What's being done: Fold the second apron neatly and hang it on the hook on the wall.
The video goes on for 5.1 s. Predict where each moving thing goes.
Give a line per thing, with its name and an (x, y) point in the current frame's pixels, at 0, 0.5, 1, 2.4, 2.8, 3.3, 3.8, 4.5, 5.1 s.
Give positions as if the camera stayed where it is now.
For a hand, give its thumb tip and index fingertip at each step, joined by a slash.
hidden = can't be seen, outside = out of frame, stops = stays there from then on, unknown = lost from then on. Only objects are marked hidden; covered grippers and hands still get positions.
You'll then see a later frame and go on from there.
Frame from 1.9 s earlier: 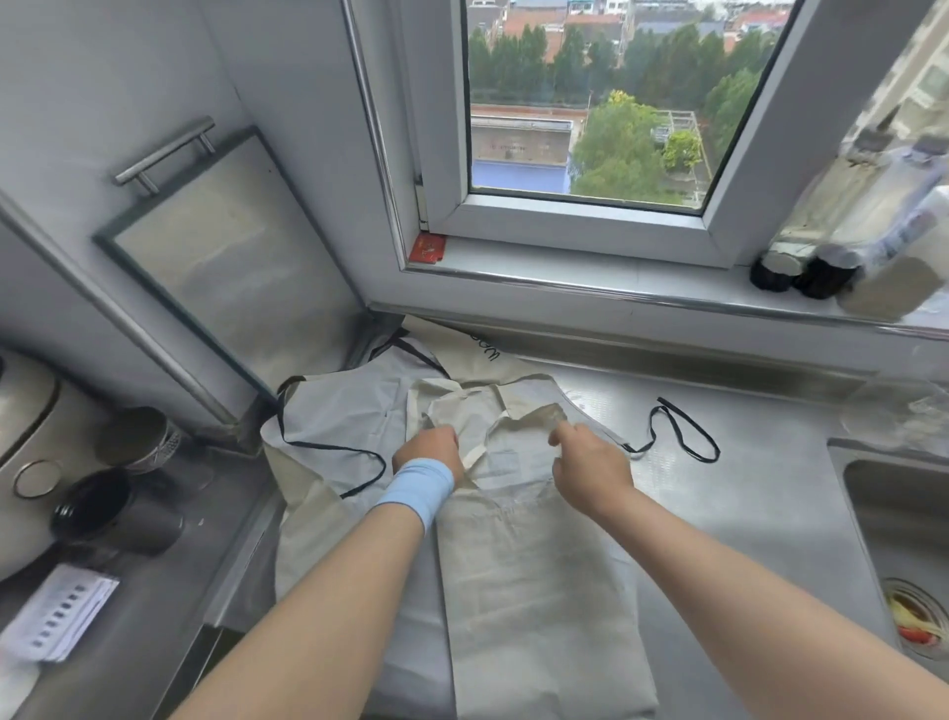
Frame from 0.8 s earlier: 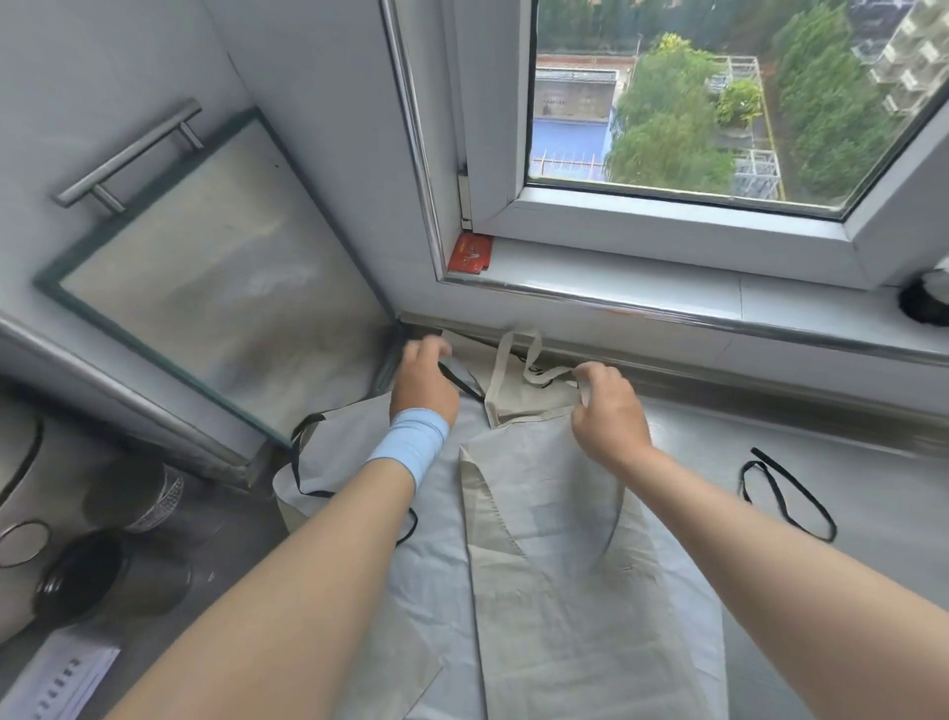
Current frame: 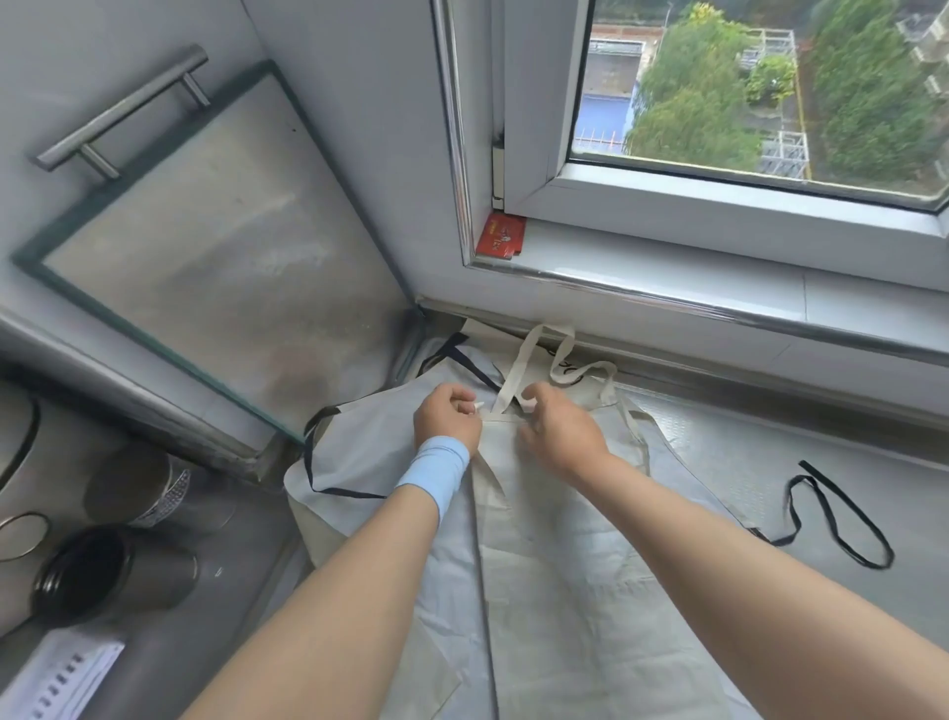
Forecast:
beige COOKING apron with cream straps: (578, 572) (590, 572) (602, 613) (602, 688) (605, 690) outside (607, 635) (593, 612) (604, 624)
left hand: (461, 420)/(472, 401) (488, 426)/(512, 405) (575, 552)/(568, 536) outside outside outside (528, 550)/(516, 562) (609, 599)/(594, 529) outside/(560, 656)
right hand: (527, 427)/(526, 402) (645, 453)/(637, 432) (639, 562)/(633, 544) outside outside outside (639, 536)/(643, 538) (608, 590)/(594, 536) outside/(637, 675)

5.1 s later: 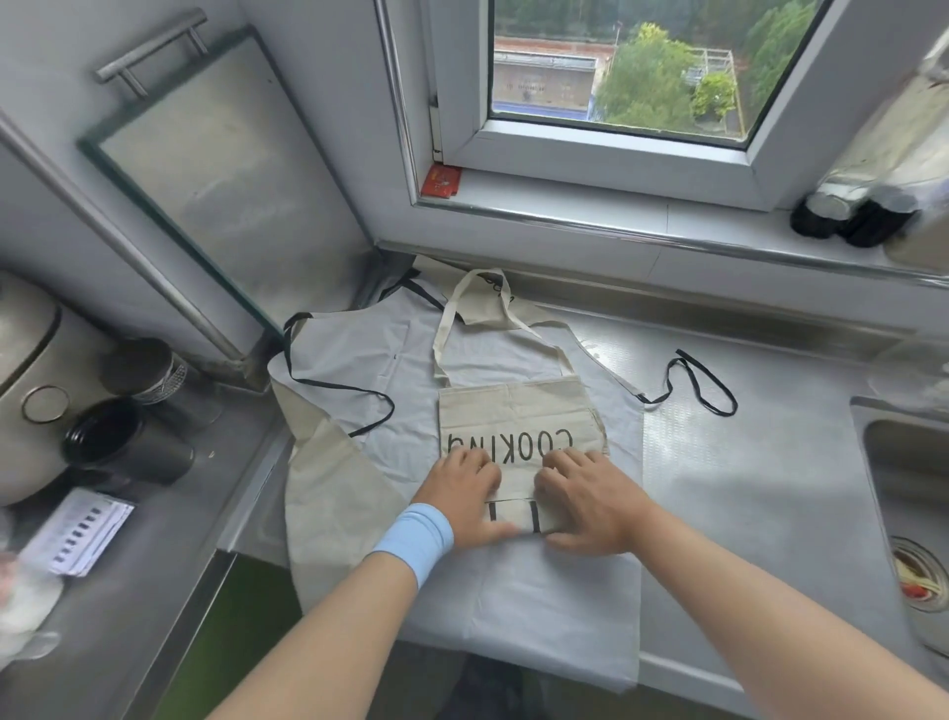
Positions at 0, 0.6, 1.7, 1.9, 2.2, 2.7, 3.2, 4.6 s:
beige COOKING apron with cream straps: (522, 453) (525, 456) (520, 440) (520, 441) (522, 438) (518, 429) (524, 426) (526, 405)
left hand: (514, 523)/(491, 483) (485, 469)/(477, 447) (487, 442)/(486, 410) (477, 450)/(479, 417) (498, 469)/(492, 459) (481, 433)/(473, 435) (502, 445)/(502, 456) (513, 433)/(522, 416)
right hand: (550, 536)/(548, 489) (552, 443)/(569, 449) (553, 433)/(550, 396) (560, 441)/(554, 411) (542, 479)/(546, 456) (545, 429)/(550, 429) (561, 447)/(547, 441) (542, 398)/(531, 392)

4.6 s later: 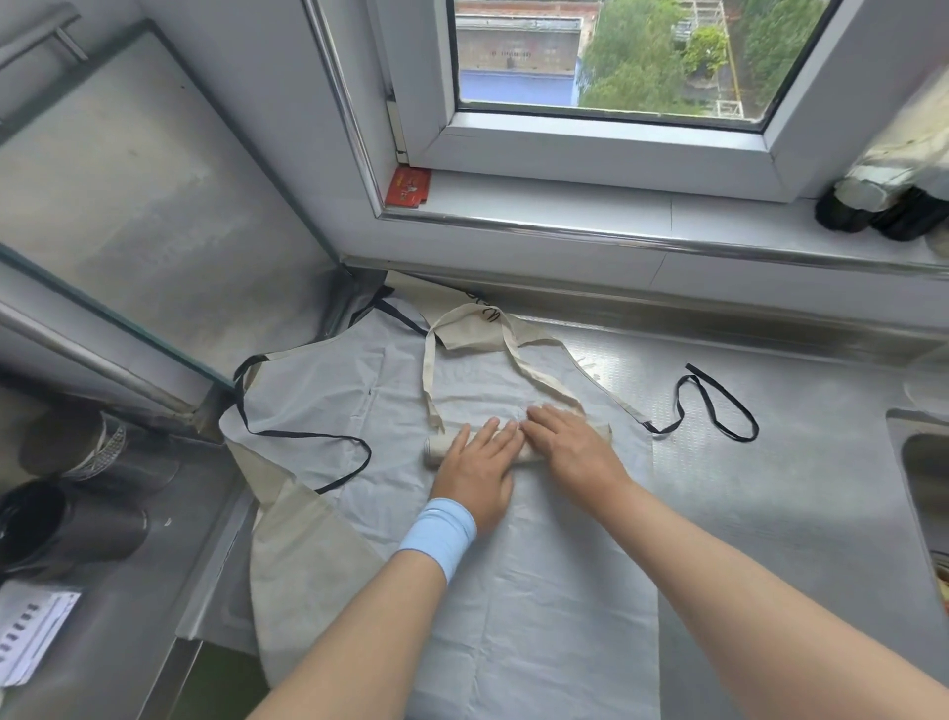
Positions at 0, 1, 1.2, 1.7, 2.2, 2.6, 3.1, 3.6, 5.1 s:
beige COOKING apron with cream straps: (519, 444) (522, 418) (508, 414) (480, 438) (471, 455) (460, 461) (476, 428) (376, 321) (500, 470)
left hand: (506, 480)/(515, 454) (486, 438)/(503, 426) (488, 451)/(503, 442) (504, 461)/(504, 460) (528, 511)/(514, 431) (526, 509)/(520, 459) (533, 498)/(508, 481) (372, 295)/(402, 303) (476, 512)/(487, 478)
right hand: (536, 439)/(524, 426) (559, 418)/(565, 404) (554, 379)/(534, 356) (520, 387)/(493, 358) (491, 427)/(461, 417) (408, 413)/(422, 392) (464, 369)/(473, 364) (488, 394)/(478, 406) (514, 441)/(522, 454)

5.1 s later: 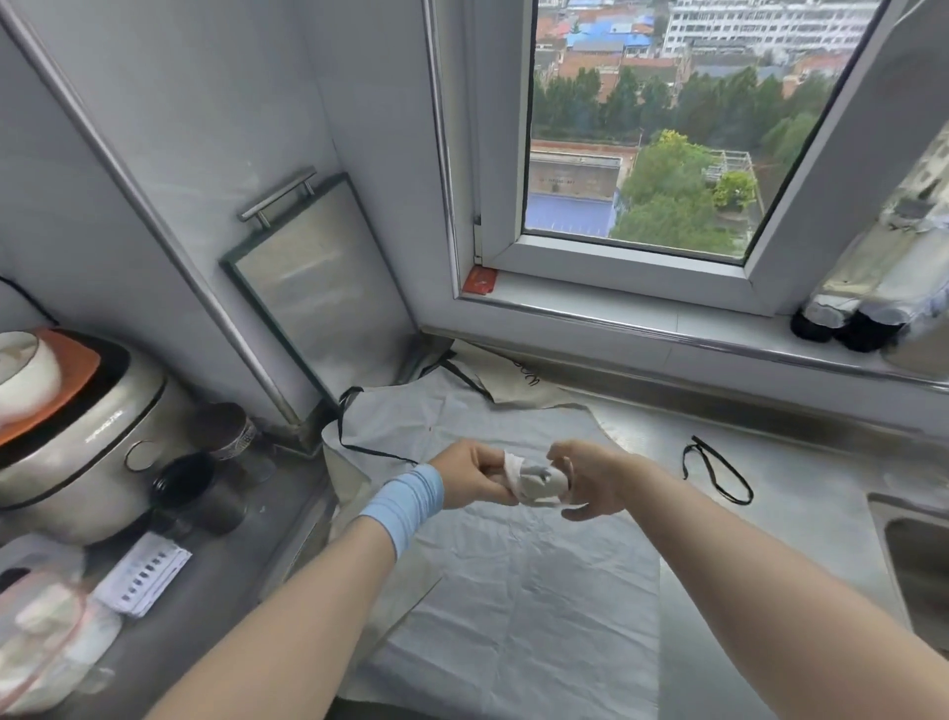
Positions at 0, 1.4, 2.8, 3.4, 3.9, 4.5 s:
beige COOKING apron with cream straps: (537, 480) (515, 519) (554, 473) (484, 325) (338, 7) outside
left hand: (518, 503)/(527, 482) (507, 517)/(513, 517) (551, 417)/(546, 431) (457, 256)/(461, 273) outside outside
right hand: (547, 462)/(553, 472) (517, 512)/(520, 520) (544, 409)/(540, 411) (481, 253)/(477, 268) outside outside

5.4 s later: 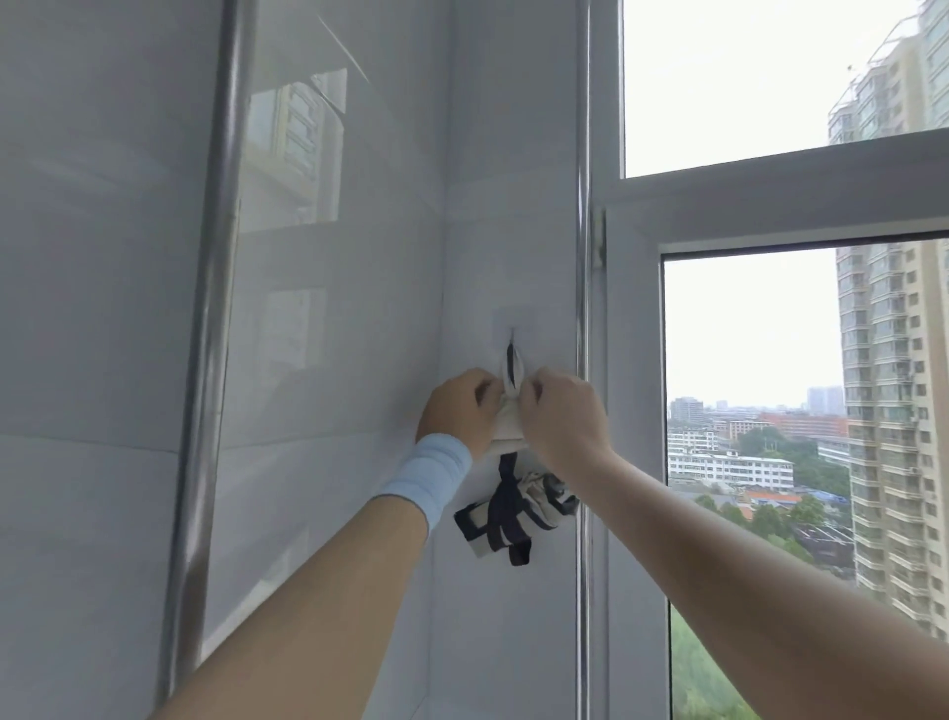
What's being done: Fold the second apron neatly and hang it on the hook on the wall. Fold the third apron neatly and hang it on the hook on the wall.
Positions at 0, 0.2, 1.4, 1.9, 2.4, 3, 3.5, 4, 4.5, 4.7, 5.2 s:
beige COOKING apron with cream straps: (509, 423) (509, 418) (505, 449) (521, 472) hidden hidden hidden hidden hidden hidden hidden
left hand: (496, 385)/(501, 396) (534, 429)/(513, 399) (500, 474)/(486, 418) outside unknown
right hand: (535, 382)/(531, 406) (544, 410)/(517, 394) (532, 461)/(528, 412) outside unknown

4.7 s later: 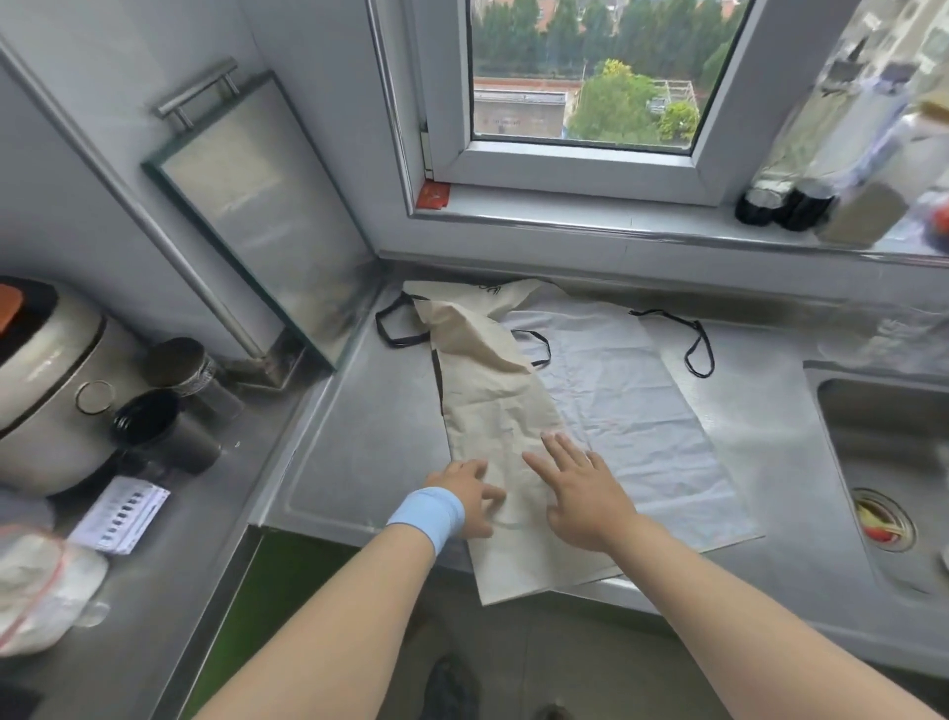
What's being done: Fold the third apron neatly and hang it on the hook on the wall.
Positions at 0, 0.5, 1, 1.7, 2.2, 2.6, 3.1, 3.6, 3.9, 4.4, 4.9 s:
beige apron with black straps and grey lining: (560, 430) (503, 394) (438, 315) (450, 320) (490, 350) (548, 366) (567, 390) (622, 353) (600, 371) (596, 381) (510, 403)
left hand: (487, 527)/(503, 492) (431, 380)/(443, 380) (421, 334)/(417, 341) (405, 318)/(400, 308) (469, 378)/(468, 342) (548, 422)/(536, 390) (631, 363)/(635, 352) (601, 359)/(609, 366) (555, 386)/(565, 381) (591, 444)/(583, 401) (526, 343)/(518, 367)
right hand: (553, 507)/(528, 452) (493, 361)/(481, 358) (419, 305)/(432, 318) (491, 315)/(482, 308) (544, 373)/(550, 346) (617, 413)/(627, 391) (707, 379)/(704, 377) (648, 357)/(641, 355) (651, 396)/(634, 381) (624, 410)/(625, 418) (510, 371)/(491, 378)

